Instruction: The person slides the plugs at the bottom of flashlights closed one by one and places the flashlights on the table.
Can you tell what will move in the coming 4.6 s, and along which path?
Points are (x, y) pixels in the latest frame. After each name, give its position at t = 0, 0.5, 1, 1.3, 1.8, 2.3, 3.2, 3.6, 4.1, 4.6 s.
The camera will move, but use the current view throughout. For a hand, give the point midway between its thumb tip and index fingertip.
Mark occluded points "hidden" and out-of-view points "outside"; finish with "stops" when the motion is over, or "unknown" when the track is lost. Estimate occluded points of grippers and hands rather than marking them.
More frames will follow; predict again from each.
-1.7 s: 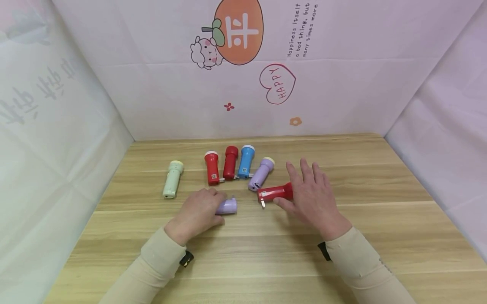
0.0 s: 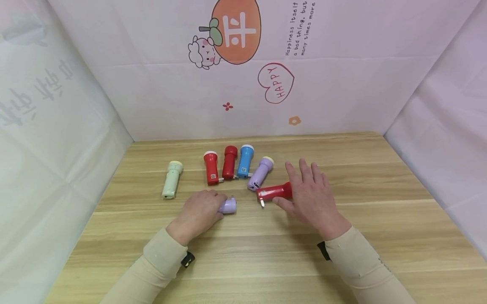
lilac flashlight with yellow rim: (218, 206) (218, 205) (219, 203) (222, 201) (227, 198) (232, 196) (239, 195) (242, 194) (244, 194) (246, 193)
left hand: (228, 209) (228, 207) (232, 204) (234, 202) (239, 199) (243, 197) (253, 194) (255, 194) stops

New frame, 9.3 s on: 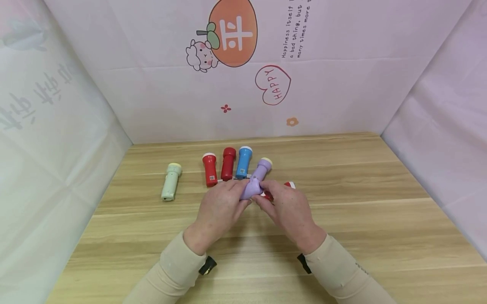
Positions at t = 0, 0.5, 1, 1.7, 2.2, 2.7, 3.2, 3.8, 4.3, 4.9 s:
lilac flashlight with yellow rim: (243, 192) (244, 192) (243, 192) (243, 192) (241, 192) (241, 193) (241, 192) (239, 191) (236, 190) (234, 188)

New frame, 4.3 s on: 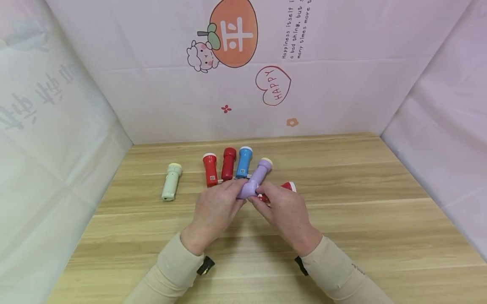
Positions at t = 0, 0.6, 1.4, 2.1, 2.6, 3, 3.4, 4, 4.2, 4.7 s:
lilac flashlight with yellow rim: (237, 190) (234, 187) (234, 185) (232, 188) (221, 189) (211, 188) (200, 186) (191, 181) stops
left hand: (252, 192) (250, 191) (248, 190) (241, 183) (231, 187) (222, 189) (212, 186) (198, 179) (199, 177) (201, 176)
right hand: (257, 197) (257, 199) (253, 200) (251, 204) (252, 203) (256, 198) (261, 194) (269, 191) (270, 190) (274, 188)

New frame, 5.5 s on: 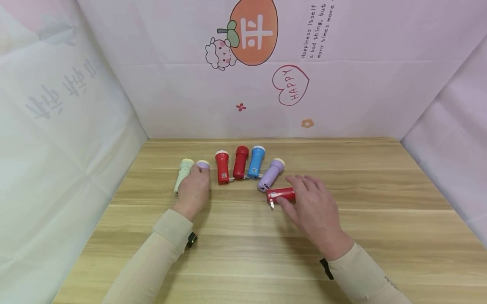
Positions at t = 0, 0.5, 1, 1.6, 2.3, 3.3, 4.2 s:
left hand: (209, 176) (207, 181) (205, 181) (203, 184) (204, 184) (205, 184) (225, 174)

